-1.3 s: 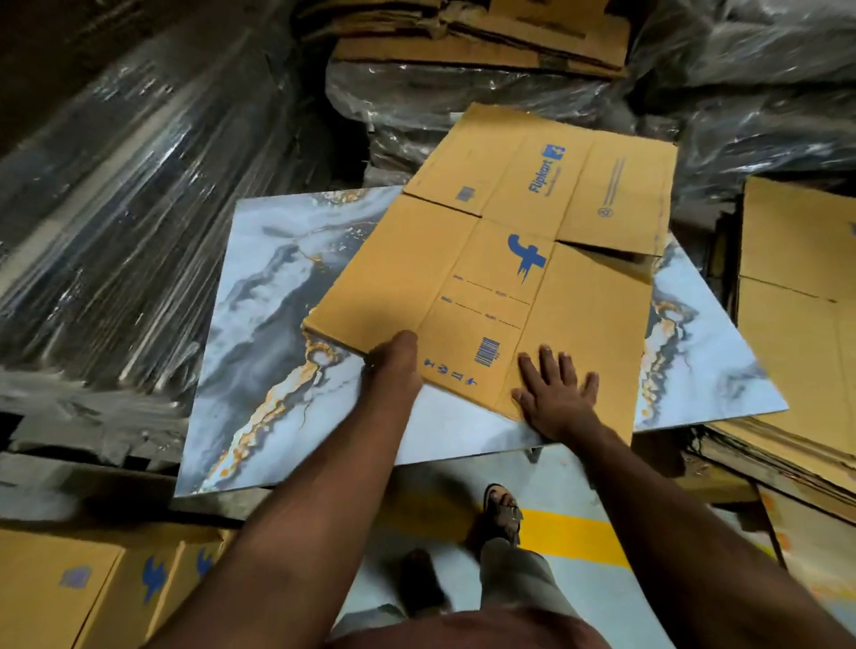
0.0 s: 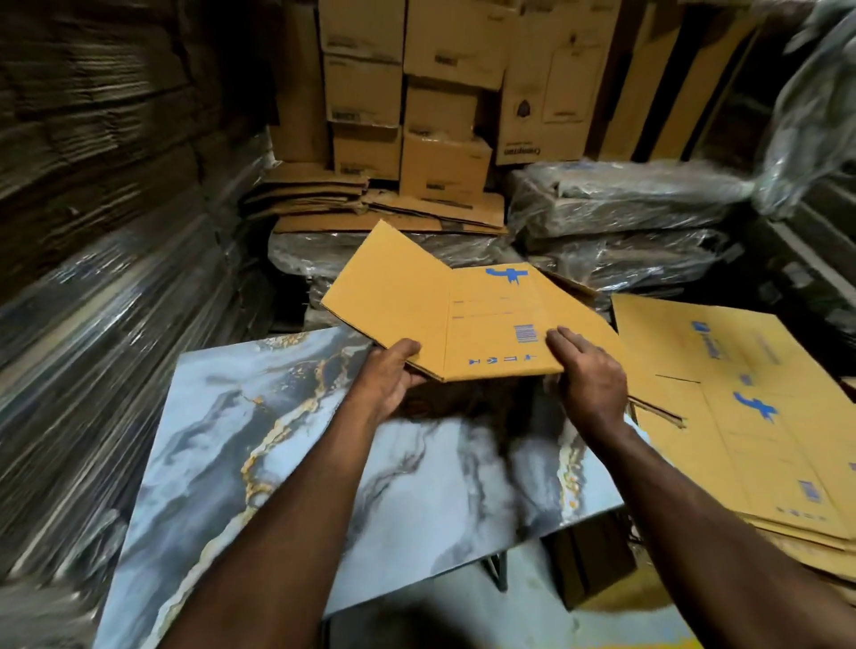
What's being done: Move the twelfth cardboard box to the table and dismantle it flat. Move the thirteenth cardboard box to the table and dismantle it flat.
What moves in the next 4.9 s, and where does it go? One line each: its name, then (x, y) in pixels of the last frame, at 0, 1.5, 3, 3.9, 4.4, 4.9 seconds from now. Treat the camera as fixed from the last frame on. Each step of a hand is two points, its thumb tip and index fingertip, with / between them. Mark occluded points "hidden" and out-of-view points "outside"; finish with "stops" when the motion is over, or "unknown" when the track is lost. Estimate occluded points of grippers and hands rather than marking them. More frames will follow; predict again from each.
yellow Flipkart cardboard box: (488, 314) (792, 341) hidden hidden hidden hidden
left hand: (419, 350)/(422, 338) (690, 358)/(681, 359) (407, 457)/(416, 445) outside outside outside
right hand: (561, 373)/(552, 338) (820, 396)/(795, 374) (484, 439)/(456, 432) outside outside outside

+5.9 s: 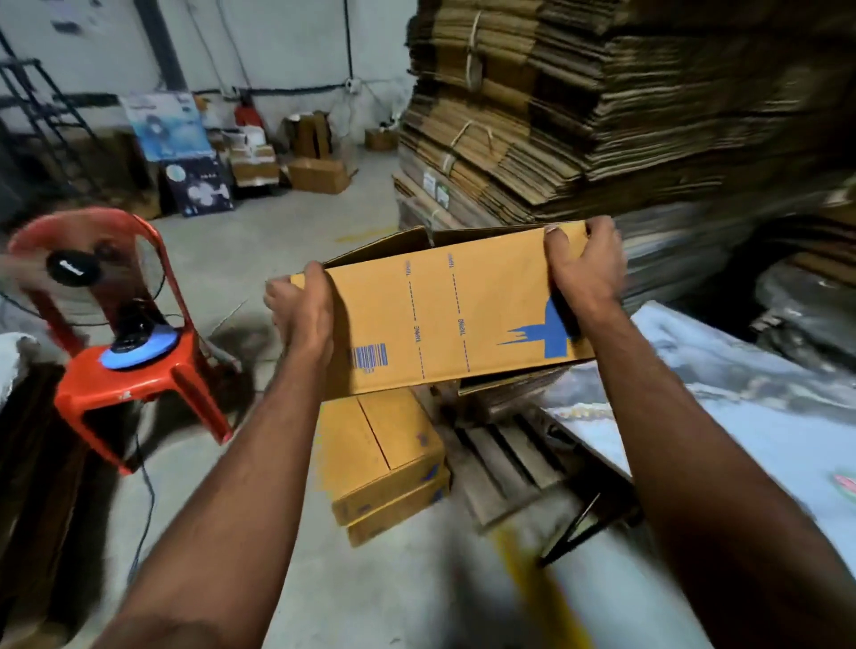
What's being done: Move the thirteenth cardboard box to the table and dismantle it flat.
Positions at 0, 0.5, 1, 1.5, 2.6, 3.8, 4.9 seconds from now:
yellow Flipkart cardboard box: (448, 308) (800, 389) outside outside outside outside outside
left hand: (304, 260)/(297, 279) (675, 277)/(635, 286) outside outside/(829, 422) outside outside (823, 447)/(826, 466)
right hand: (556, 223)/(581, 231) outside outside outside outside outside outside

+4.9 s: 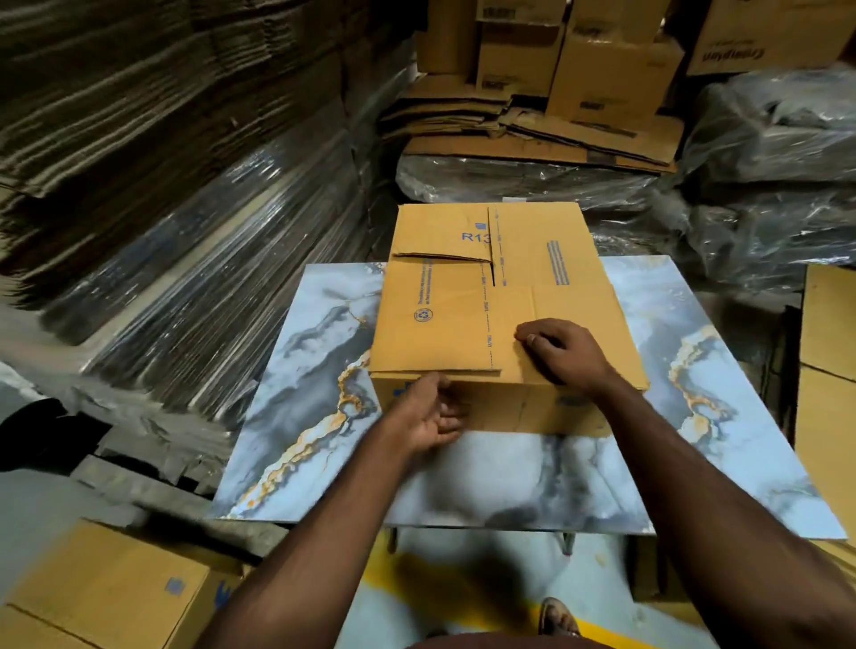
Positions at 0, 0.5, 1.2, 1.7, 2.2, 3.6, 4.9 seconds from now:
yellow Flipkart cardboard box: (495, 308) (494, 311) (503, 299) (493, 297) (489, 298) (490, 351) (514, 332)
left hand: (451, 387)/(463, 399) (495, 319)/(455, 310) (490, 282)/(460, 283) (454, 233)/(424, 243) (454, 227)/(429, 237) (454, 360)/(446, 323) (456, 305)/(413, 280)
right hand: (530, 337)/(520, 336) (537, 279)/(528, 275) (514, 280)/(514, 285) (496, 251)/(513, 265) (521, 255)/(541, 270) (492, 357)/(500, 342) (609, 321)/(621, 283)

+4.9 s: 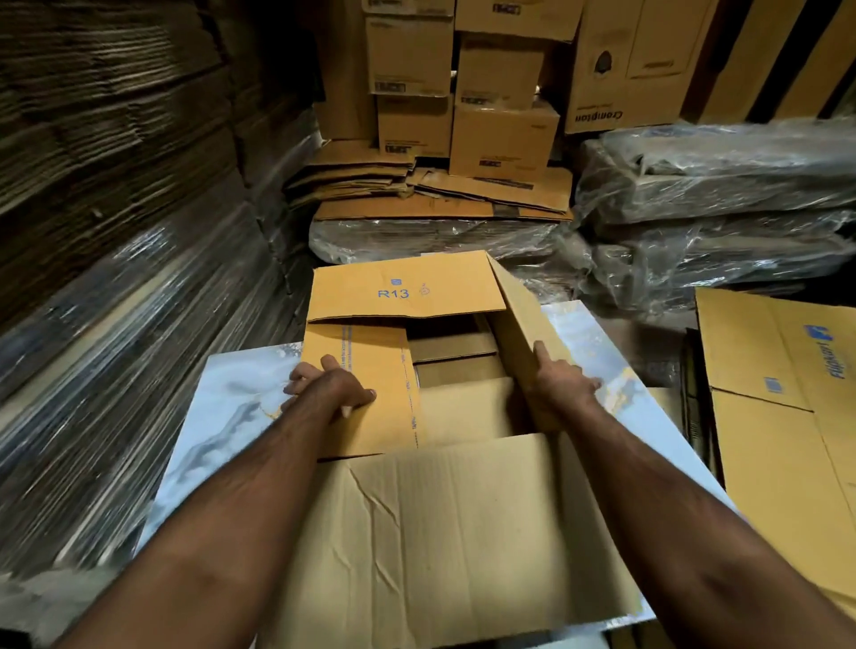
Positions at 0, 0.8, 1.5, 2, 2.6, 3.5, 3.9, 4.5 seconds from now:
yellow Flipkart cardboard box: (441, 415) (447, 373) (443, 357) (461, 367) (439, 383) (451, 386) (449, 378) (499, 278)
left hand: (375, 395)/(325, 372) (352, 342)/(326, 316) (348, 338)/(323, 313) (357, 354)/(326, 336) (271, 270)/(291, 262) (355, 388)/(321, 399) (334, 369)/(339, 380) (310, 290)/(318, 286)
right hand: (535, 389)/(540, 347) (414, 343)/(406, 299) (398, 287)/(402, 252) (417, 358)/(429, 379) (345, 308)/(291, 351) (411, 447)/(420, 429) (400, 446)/(416, 397) (413, 357)/(444, 350)

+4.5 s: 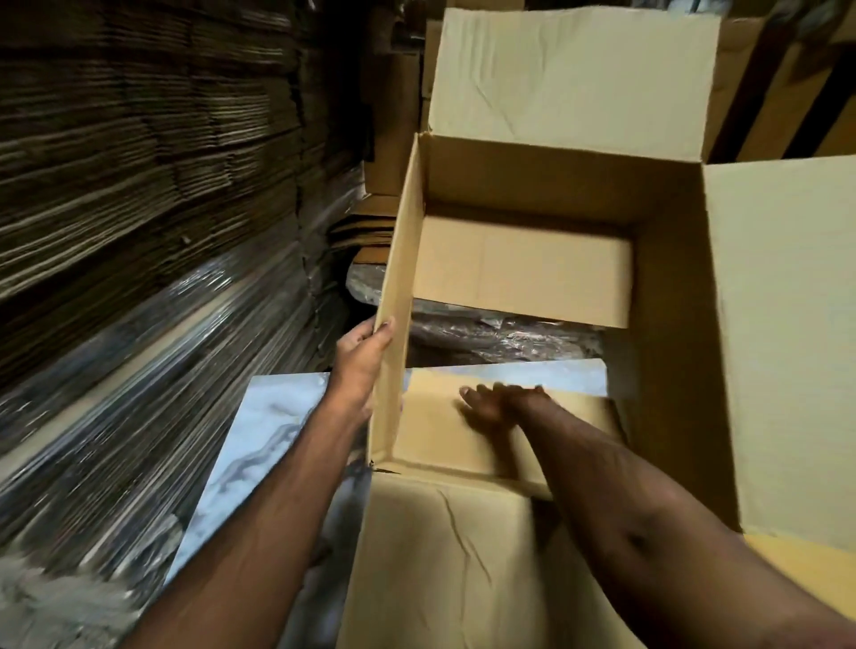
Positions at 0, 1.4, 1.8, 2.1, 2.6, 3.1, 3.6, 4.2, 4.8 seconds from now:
yellow Flipkart cardboard box: (548, 328) (477, 354) (494, 367) (507, 360) (502, 356) (491, 427) (517, 449) (553, 434) (624, 458)
left hand: (393, 322)/(395, 319) (375, 348)/(353, 363) (352, 357)/(356, 389) (355, 397)/(352, 414) (334, 372)/(348, 370) (335, 407)/(346, 404) (272, 427)/(274, 431) (514, 591)/(523, 593) outside
right hand: (461, 392)/(485, 390) (422, 314)/(436, 264) (452, 302)/(454, 299) (479, 292)/(479, 296) (439, 389)/(415, 331) (404, 464)/(403, 415) (439, 466)/(413, 446) (436, 500)/(457, 509) (547, 517)/(554, 506)

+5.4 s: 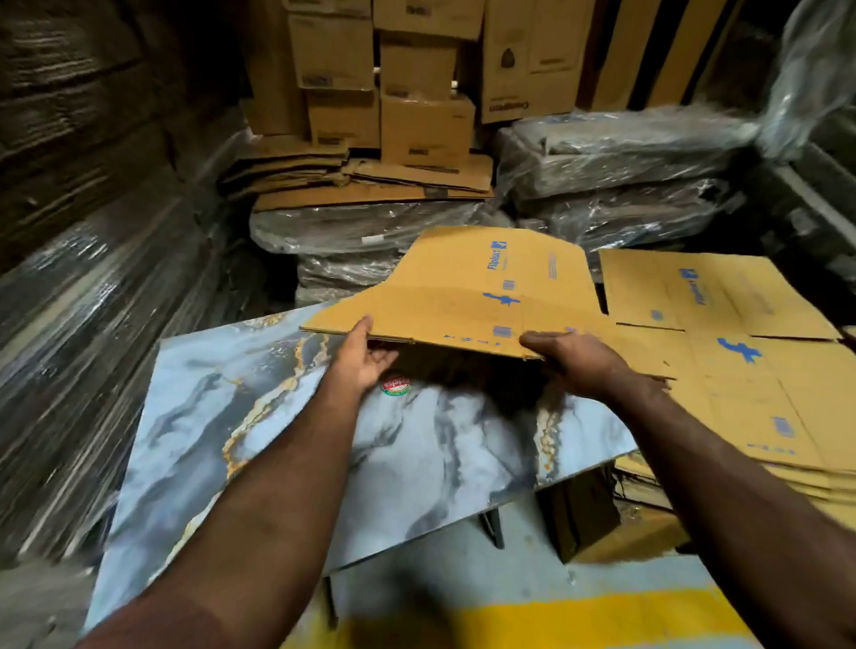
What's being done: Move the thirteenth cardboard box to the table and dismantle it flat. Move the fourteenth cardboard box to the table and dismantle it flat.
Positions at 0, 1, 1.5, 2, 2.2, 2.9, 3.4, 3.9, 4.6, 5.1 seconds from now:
yellow Flipkart cardboard box: (495, 294) (462, 305) (620, 244) (806, 276) (803, 317) (853, 339) (812, 348) hidden hidden hidden
left hand: (376, 316)/(384, 327) (395, 361)/(397, 354) (543, 293)/(541, 278) (681, 303)/(677, 298) (679, 357)/(664, 357) (699, 406)/(697, 407) (557, 386)/(563, 383) outside outside outside
right hand: (546, 363)/(526, 343) (535, 361)/(548, 357) (679, 300)/(681, 309) outside outside outside (613, 370)/(602, 368) outside outside outside

